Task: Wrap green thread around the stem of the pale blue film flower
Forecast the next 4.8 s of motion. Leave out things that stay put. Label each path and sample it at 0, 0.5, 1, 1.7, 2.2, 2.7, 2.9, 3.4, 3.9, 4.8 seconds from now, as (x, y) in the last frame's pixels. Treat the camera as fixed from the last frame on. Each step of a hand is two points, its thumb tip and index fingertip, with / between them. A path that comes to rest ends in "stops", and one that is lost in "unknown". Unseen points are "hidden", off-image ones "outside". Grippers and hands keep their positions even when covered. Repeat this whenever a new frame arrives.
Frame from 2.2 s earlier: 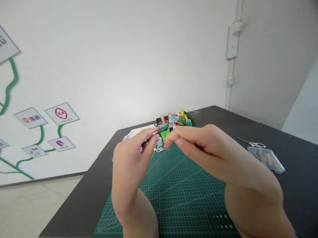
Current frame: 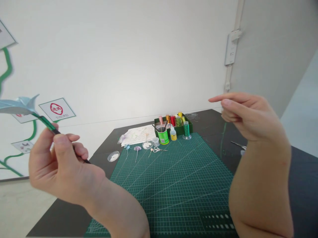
pale blue film flower on a green-wrapped stem: (42, 119) (59, 117) (167, 112) (123, 107) (118, 108) (101, 109) (96, 110) (97, 109) (153, 111) (182, 112)
thin green thread: (134, 116) (154, 117) (182, 117) (180, 105) (168, 111) (160, 111) (157, 112) (158, 112) (183, 111) (178, 121)
left hand: (74, 131)/(76, 122) (77, 133)/(71, 122) (156, 127)/(161, 118) (120, 121)/(121, 111) (115, 124)/(116, 114) (103, 127)/(101, 116) (99, 128)/(94, 117) (99, 129)/(97, 117) (145, 126)/(148, 116) (171, 126)/(177, 115)

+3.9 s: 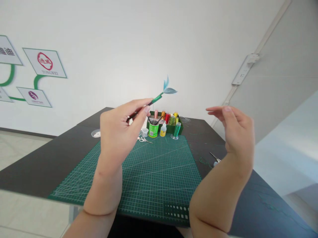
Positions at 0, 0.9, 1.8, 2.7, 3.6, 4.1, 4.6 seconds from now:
pale blue film flower on a green-wrapped stem: (159, 97) (188, 107) (194, 103) (174, 100) (162, 101) (158, 101) (160, 102)
thin green thread: (184, 110) (180, 115) (188, 111) (172, 111) (172, 114) (169, 114) (170, 114)
left hand: (146, 109)/(153, 100) (172, 117)/(182, 109) (175, 119)/(183, 121) (166, 112)/(169, 105) (162, 109)/(160, 111) (160, 109)/(157, 111) (161, 110)/(158, 111)
right hand: (224, 108)/(209, 111) (179, 114)/(180, 109) (187, 110)/(187, 113) (175, 114)/(171, 116) (182, 120)/(177, 122) stops

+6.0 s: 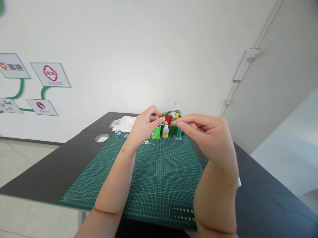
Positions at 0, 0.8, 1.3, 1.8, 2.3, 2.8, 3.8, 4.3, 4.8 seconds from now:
pale blue film flower on a green-wrapped stem: (167, 113) (186, 159) (183, 144) (174, 124) (170, 114) (171, 110) (175, 107) (174, 107) (169, 104)
thin green thread: (168, 120) (177, 137) (175, 131) hidden hidden hidden hidden hidden (165, 112)
left hand: (165, 119)/(161, 120) (173, 161)/(169, 163) (170, 149)/(163, 152) (165, 133)/(164, 134) (164, 123)/(162, 123) (167, 117)/(163, 119) (170, 118)/(165, 117) (169, 116)/(170, 122) (163, 112)/(162, 114)
right hand: (177, 123)/(172, 125) (181, 118)/(179, 117) (176, 119)/(173, 120) (176, 124)/(175, 128) (180, 112)/(179, 105) (157, 115)/(161, 117) (168, 112)/(172, 119) (169, 114)/(170, 119) (168, 114)/(166, 118)

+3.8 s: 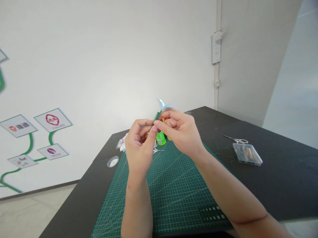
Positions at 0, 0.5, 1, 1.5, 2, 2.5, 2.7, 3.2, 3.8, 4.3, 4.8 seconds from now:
pale blue film flower on a green-wrapped stem: (158, 114) (158, 115) (153, 113) (153, 131) (179, 157) (182, 164) (182, 166) (161, 146) (144, 127) (148, 123) (155, 130)
thin green thread: hidden hidden (152, 122) (159, 128) (168, 136) (170, 137) (169, 137) hidden hidden hidden hidden
left hand: (157, 125)/(154, 126) (156, 125)/(160, 129) (151, 123)/(151, 123) (151, 134)/(152, 139) (168, 157)/(169, 164) (170, 163)/(172, 171) (169, 166)/(172, 172) (149, 153)/(152, 147) (136, 137)/(140, 132) (140, 134)/(143, 128) (146, 138)/(151, 135)
right hand: (153, 122)/(159, 126) (155, 123)/(158, 126) (155, 123)/(155, 127) (158, 128)/(157, 132) (168, 117)/(166, 118) (171, 112)/(167, 112) (168, 112)/(165, 112) (156, 127)/(154, 129) (156, 125)/(156, 121) (145, 141)/(143, 142) (157, 137)/(154, 152)

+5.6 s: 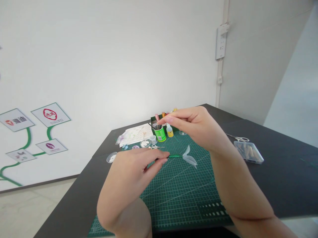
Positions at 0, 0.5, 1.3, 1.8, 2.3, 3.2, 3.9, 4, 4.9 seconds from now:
pale blue film flower on a green-wrapped stem: (177, 157) (178, 157) (144, 115) (143, 114) (166, 140) (176, 168) (153, 137) (155, 136) (152, 117)
thin green thread: (163, 139) (158, 137) (150, 134) (156, 143) (157, 142) (160, 142) hidden hidden hidden
left hand: (164, 157)/(168, 159) (162, 160)/(164, 162) (136, 127)/(137, 118) (137, 124)/(137, 117) (158, 144)/(161, 146) (160, 170)/(165, 174) (141, 148)/(146, 141) (144, 145)/(149, 141) (146, 126)/(148, 121)
right hand: (163, 119)/(157, 126) (158, 124)/(153, 130) (162, 142)/(162, 151) (178, 162)/(173, 168) (185, 145)/(174, 153) (161, 115)/(155, 121) (152, 135)/(160, 146) (155, 128)/(159, 138) (147, 131)/(144, 132)

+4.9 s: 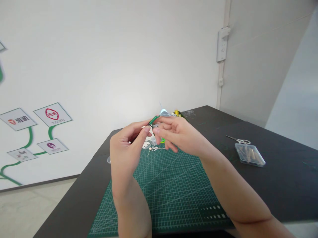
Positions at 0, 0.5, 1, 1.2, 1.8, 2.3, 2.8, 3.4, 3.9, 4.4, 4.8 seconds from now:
pale blue film flower on a green-wrapped stem: (155, 118) (154, 115) (160, 119) (161, 122) (183, 156) (184, 160) (153, 120) (151, 113) (148, 111) (156, 114) (164, 116)
thin green thread: hidden hidden hidden hidden (172, 140) (168, 141) (155, 128) (154, 121) (157, 118) (158, 123) hidden
left hand: (149, 126)/(150, 122) (150, 123)/(152, 118) (154, 128)/(157, 123) (155, 129)/(159, 126) (169, 159)/(178, 159) (169, 163)/(173, 167) (146, 130)/(143, 123) (145, 123)/(146, 117) (142, 123)/(143, 116) (149, 125)/(150, 119) (156, 127)/(158, 120)
right hand: (150, 132)/(146, 132) (154, 124)/(151, 129) (158, 126)/(154, 132) (160, 128)/(156, 134) (172, 121)/(169, 129) (163, 121)/(160, 125) (159, 129)/(161, 134) (160, 123)/(160, 126) (170, 118)/(174, 118) (164, 125)/(173, 125) (160, 129)/(161, 125)

